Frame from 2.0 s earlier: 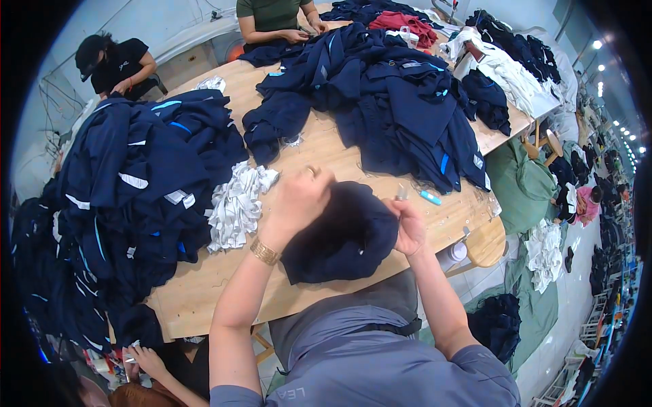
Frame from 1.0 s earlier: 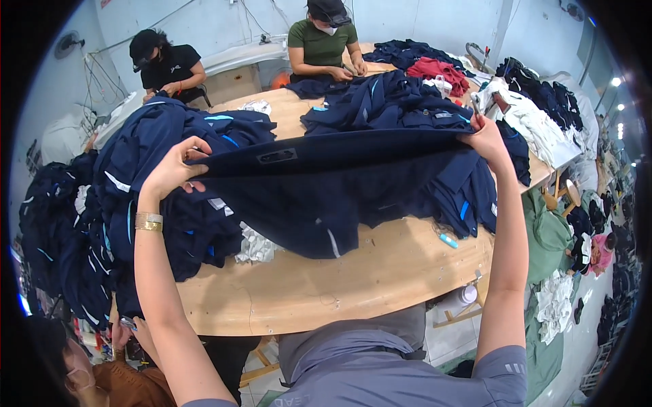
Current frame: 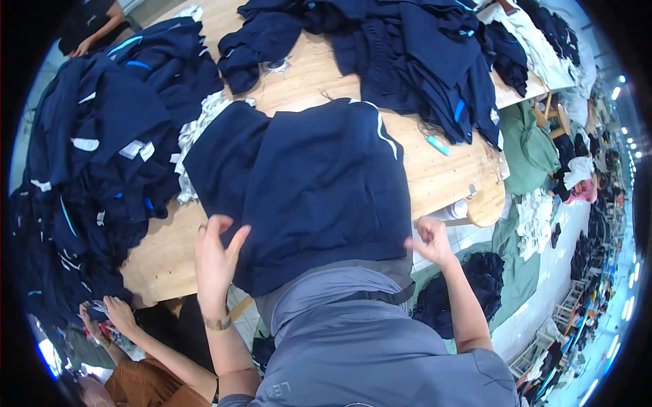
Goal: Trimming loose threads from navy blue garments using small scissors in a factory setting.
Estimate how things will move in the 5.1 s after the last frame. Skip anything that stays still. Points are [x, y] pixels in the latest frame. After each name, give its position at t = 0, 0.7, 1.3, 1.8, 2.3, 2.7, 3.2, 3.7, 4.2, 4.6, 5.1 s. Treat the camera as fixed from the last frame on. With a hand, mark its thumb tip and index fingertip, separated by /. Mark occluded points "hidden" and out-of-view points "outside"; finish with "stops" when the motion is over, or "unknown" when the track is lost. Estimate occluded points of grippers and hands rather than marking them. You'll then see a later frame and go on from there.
navy shorts with white stripe: [311, 193] [296, 181] [269, 178] [268, 179] [283, 182] [288, 187] [280, 179] [275, 178] stops
red-handled thread snips: hidden [411, 192] [361, 187] [355, 191] [393, 195] [416, 183] [392, 192] [366, 203] [350, 208] [389, 180] [365, 191]
left hand: [253, 233]/[233, 227] [342, 173]/[338, 177] [326, 183]/[313, 172] [331, 187]/[316, 172] [323, 195]/[321, 193] [355, 232]/[365, 247] [312, 208]/[324, 206] [299, 201]/[321, 186] [298, 203]/[320, 193] [277, 194]/[296, 189] [276, 194]/[291, 191]
right hand: [404, 238]/[423, 236] [386, 189]/[388, 188] [352, 197]/[367, 193] [349, 200]/[366, 195] [377, 204]/[396, 197] [385, 189]/[404, 192] [360, 201]/[380, 203] [351, 218]/[372, 213] [340, 219]/[365, 214] [373, 186]/[380, 194] [339, 203]/[358, 202]

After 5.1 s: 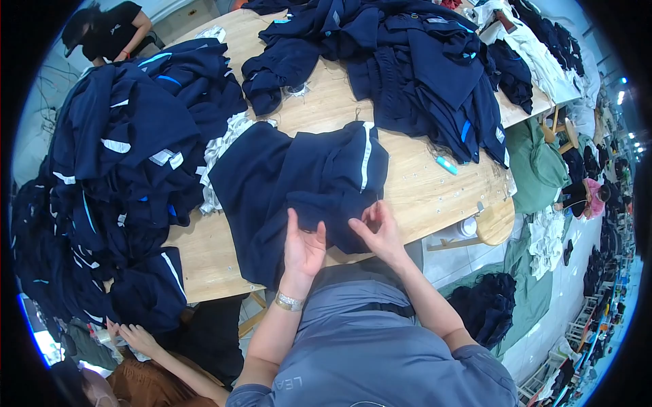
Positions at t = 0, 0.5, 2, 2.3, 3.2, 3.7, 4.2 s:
navy shorts with white stripe: [293, 191] [295, 193] [300, 197] [309, 197] [299, 199] stops
red-handled thread snips: [377, 209] [389, 199] [398, 160] [384, 130] [383, 173] [366, 188] [325, 242]
left hand: [294, 209]/[308, 207] [327, 215]/[342, 210] [381, 300]/[378, 281] [322, 163]/[324, 158] [329, 210]/[323, 205] [269, 208]/[272, 202] [316, 223]/[307, 236]
right hand: [353, 219]/[371, 219] [361, 208]/[378, 210] [378, 161]/[394, 169] [365, 134]/[377, 129] [366, 184]/[376, 182] [351, 197]/[361, 191] [330, 243]/[328, 235]

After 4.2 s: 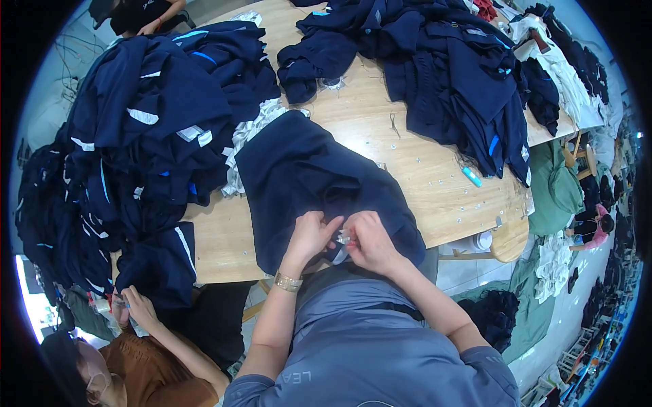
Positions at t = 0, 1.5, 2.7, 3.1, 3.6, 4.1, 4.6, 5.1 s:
red-handled thread snips: [347, 237] [379, 200] [376, 182] [361, 196] [412, 227] [397, 240] [375, 215] [373, 216]
left hand: [339, 217]/[328, 230] [326, 215]/[319, 205] [317, 241]/[313, 236] [322, 186]/[315, 200] [271, 161]/[284, 163] [320, 184]/[329, 192] [317, 190]/[335, 190] [318, 196]/[335, 195]
right hand: [352, 239]/[352, 231] [368, 210]/[382, 210] [357, 194]/[374, 188] [345, 210]/[364, 202] [404, 229]/[411, 224] [391, 238]/[399, 232] [366, 222]/[384, 223] [364, 221]/[384, 225]

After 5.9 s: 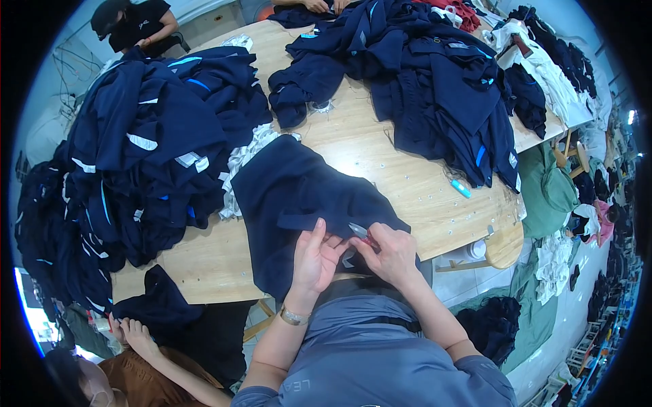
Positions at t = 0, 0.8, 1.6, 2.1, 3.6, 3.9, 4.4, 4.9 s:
red-handled thread snips: [364, 234] [362, 237] [361, 236] [364, 240] [367, 239] [400, 208] [397, 208] [376, 237]
left hand: [319, 219]/[331, 221] [319, 220]/[332, 225] [318, 222]/[331, 231] [322, 229]/[334, 228] [315, 232]/[336, 228] [342, 233]/[334, 210] [343, 220]/[344, 220] [339, 218]/[339, 217]
right hand: [354, 240]/[374, 242] [353, 244]/[371, 242] [353, 243]/[372, 241] [351, 238]/[357, 235] [355, 244]/[374, 231] [377, 219]/[390, 219] [377, 219]/[386, 220] [372, 246]/[384, 240]

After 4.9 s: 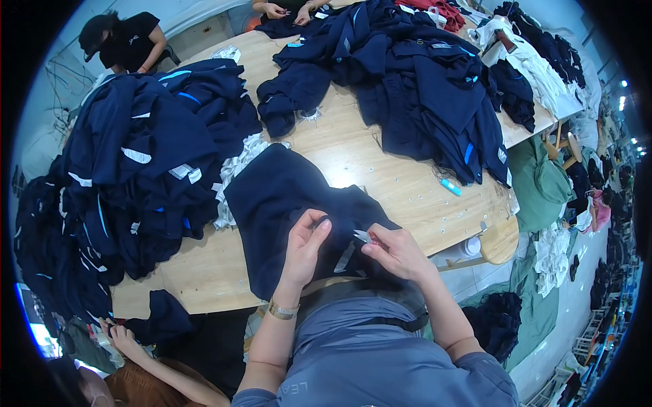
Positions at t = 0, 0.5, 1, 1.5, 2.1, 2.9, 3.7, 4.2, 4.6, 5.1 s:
navy shorts with white stripe: [301, 212] [302, 212] [301, 212] [301, 212] [301, 212] [300, 213] [298, 215] [331, 226] [327, 224] [351, 230]
red-handled thread snips: [367, 239] [366, 237] [363, 238] [364, 237] [363, 235] [358, 234] [371, 221] [473, 177] [450, 190] [417, 207]
left hand: [329, 223]/[329, 221] [332, 226]/[332, 224] [327, 222]/[330, 221] [327, 222]/[329, 221] [330, 224]/[330, 220] [336, 227]/[332, 214] [341, 225]/[336, 209] [274, 237]/[264, 229] [267, 197]/[258, 195] [347, 277]/[343, 274]
right hand: [362, 248]/[375, 242] [362, 248]/[377, 240] [355, 249]/[375, 238] [355, 250]/[375, 239] [356, 245]/[376, 237] [355, 245]/[377, 235] [357, 229]/[361, 222] [462, 168]/[462, 169] [368, 208]/[368, 207] [399, 209]/[397, 211]

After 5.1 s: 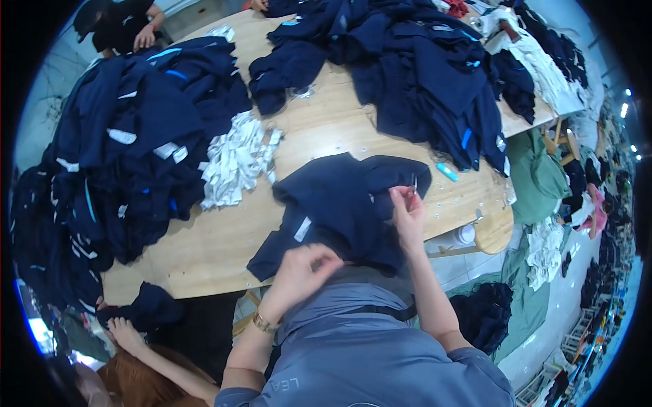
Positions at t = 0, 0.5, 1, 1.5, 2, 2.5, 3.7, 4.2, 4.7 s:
red-handled thread snips: [412, 190] [315, 211] [366, 218] [357, 217] [367, 211] [363, 215] [360, 220] stops
left hand: [336, 262]/[332, 258] [286, 186]/[292, 199] [305, 196]/[318, 200] [318, 215]/[327, 222] [325, 216]/[336, 224] [314, 209]/[331, 214] [311, 207]/[330, 217] [311, 209]/[331, 218] [314, 210]/[335, 213]
right hand: [392, 191]/[390, 193] [318, 214]/[319, 201] [350, 233]/[360, 223] [348, 225]/[365, 220] [354, 208]/[357, 204] [358, 222]/[366, 222] [352, 230]/[369, 224] [351, 227]/[369, 220] [353, 226]/[368, 218]

